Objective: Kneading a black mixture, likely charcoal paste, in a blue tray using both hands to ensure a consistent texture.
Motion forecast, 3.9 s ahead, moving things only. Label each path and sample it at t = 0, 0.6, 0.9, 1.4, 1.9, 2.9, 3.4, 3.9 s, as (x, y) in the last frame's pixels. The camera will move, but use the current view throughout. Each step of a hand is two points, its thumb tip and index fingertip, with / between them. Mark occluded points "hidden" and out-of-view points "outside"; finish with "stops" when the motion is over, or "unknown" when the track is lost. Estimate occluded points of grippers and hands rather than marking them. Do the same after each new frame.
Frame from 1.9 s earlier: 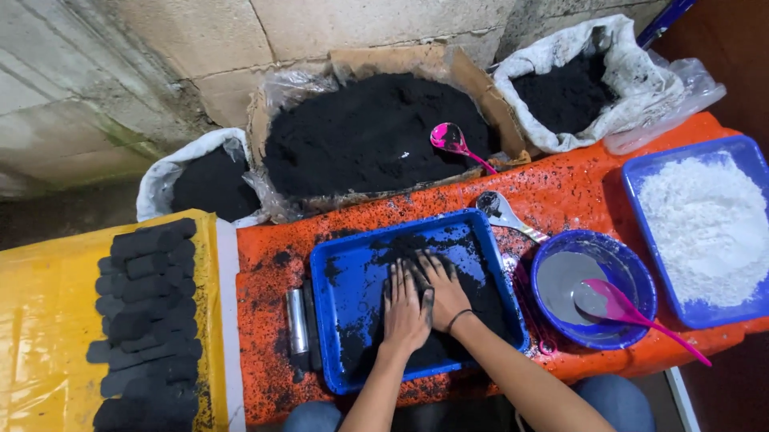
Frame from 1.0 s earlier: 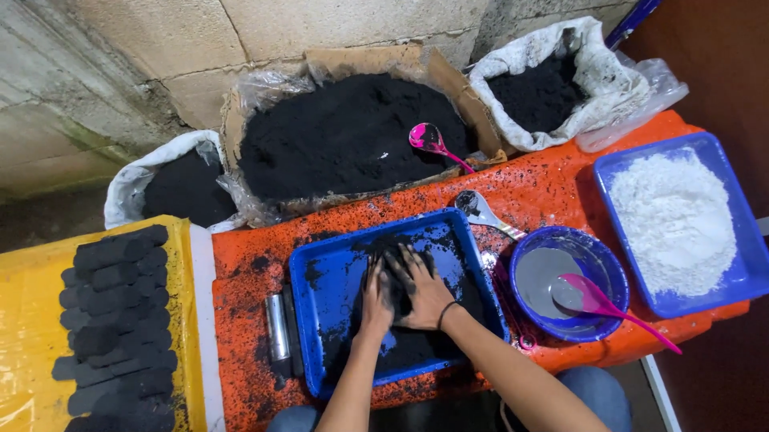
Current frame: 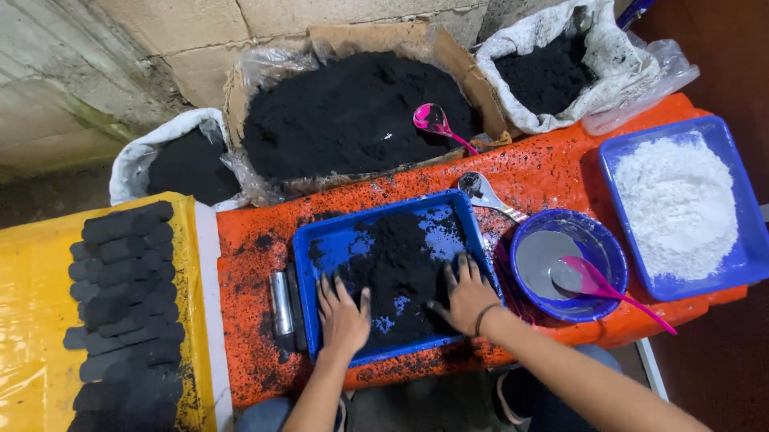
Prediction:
left hand: (367, 292)/(340, 274) (396, 343)/(352, 311) (373, 315)/(378, 306) (382, 290)/(373, 263) (390, 344)/(366, 269) (378, 301)/(382, 269) (368, 288)/(371, 264) (373, 276)/(370, 264)
right hand: (425, 301)/(446, 261) (429, 322)/(438, 306) (410, 311)/(403, 314) (407, 283)/(411, 261) (396, 336)/(398, 255) (410, 286)/(401, 273) (405, 298)/(400, 257) (390, 304)/(389, 257)

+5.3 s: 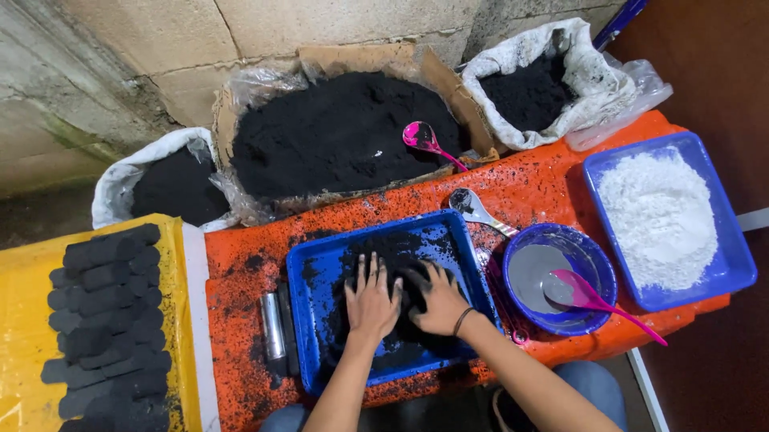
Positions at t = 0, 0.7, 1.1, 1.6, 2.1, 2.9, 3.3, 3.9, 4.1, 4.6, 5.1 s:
left hand: (399, 281)/(384, 260) (376, 282)/(354, 259) (376, 281)/(364, 261) (384, 284)/(370, 263) (390, 289)/(370, 264) (382, 287)/(373, 268) (384, 288)/(370, 267) (389, 272)/(377, 255) (387, 280)/(385, 265) stops
right hand: (406, 311)/(403, 270) (392, 289)/(390, 276) (384, 317)/(392, 265) (405, 311)/(424, 265) (404, 276)/(413, 252) (392, 299)/(394, 273) (393, 292)/(389, 269) (388, 309)/(386, 286) (388, 296)/(389, 287) (391, 299)/(382, 265) (394, 313)/(391, 287)

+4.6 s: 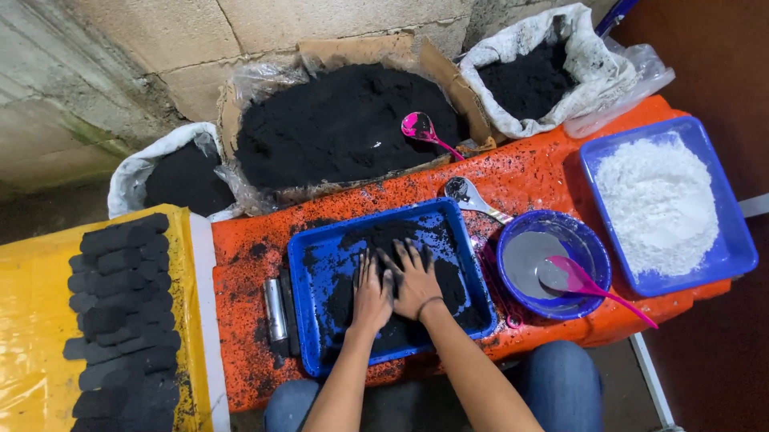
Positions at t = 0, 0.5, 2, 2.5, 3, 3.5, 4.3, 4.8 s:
left hand: (385, 271)/(374, 256) (384, 272)/(376, 257) (382, 260)/(366, 243) (383, 277)/(376, 263) (387, 275)/(391, 263) (377, 278)/(371, 268) (392, 284)/(378, 262) (389, 275)/(376, 254)
right hand: (386, 286)/(378, 254) (390, 300)/(387, 276) (377, 299)/(376, 265) (398, 298)/(398, 272) (411, 274)/(413, 259) (407, 242)/(419, 243) (386, 304)/(375, 276) (396, 310)/(390, 283)

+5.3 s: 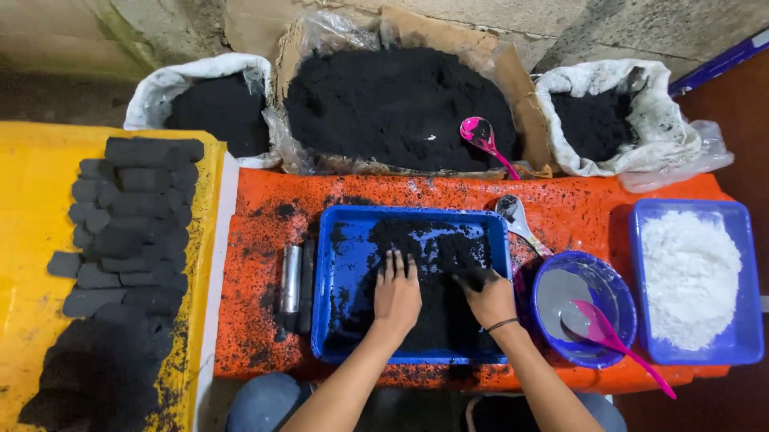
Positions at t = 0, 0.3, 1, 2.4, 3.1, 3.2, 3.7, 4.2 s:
black charcoal paste: (427, 288) (433, 290) (427, 286) (420, 293) (428, 288) (428, 289) (407, 283) (413, 284)
left hand: (414, 283)/(409, 256) (418, 281)/(406, 254) (422, 288)/(419, 261) (415, 258)/(405, 248) (412, 277)/(407, 250) (416, 276)/(411, 250) (389, 244)/(386, 228) (408, 244)/(394, 221)
right hand: (459, 283)/(464, 277) (456, 278)/(462, 279) (423, 289)/(424, 261) (428, 298)/(427, 268) (433, 310)/(465, 262) (441, 297)/(469, 252) (393, 325)/(396, 257) (384, 276)/(386, 256)

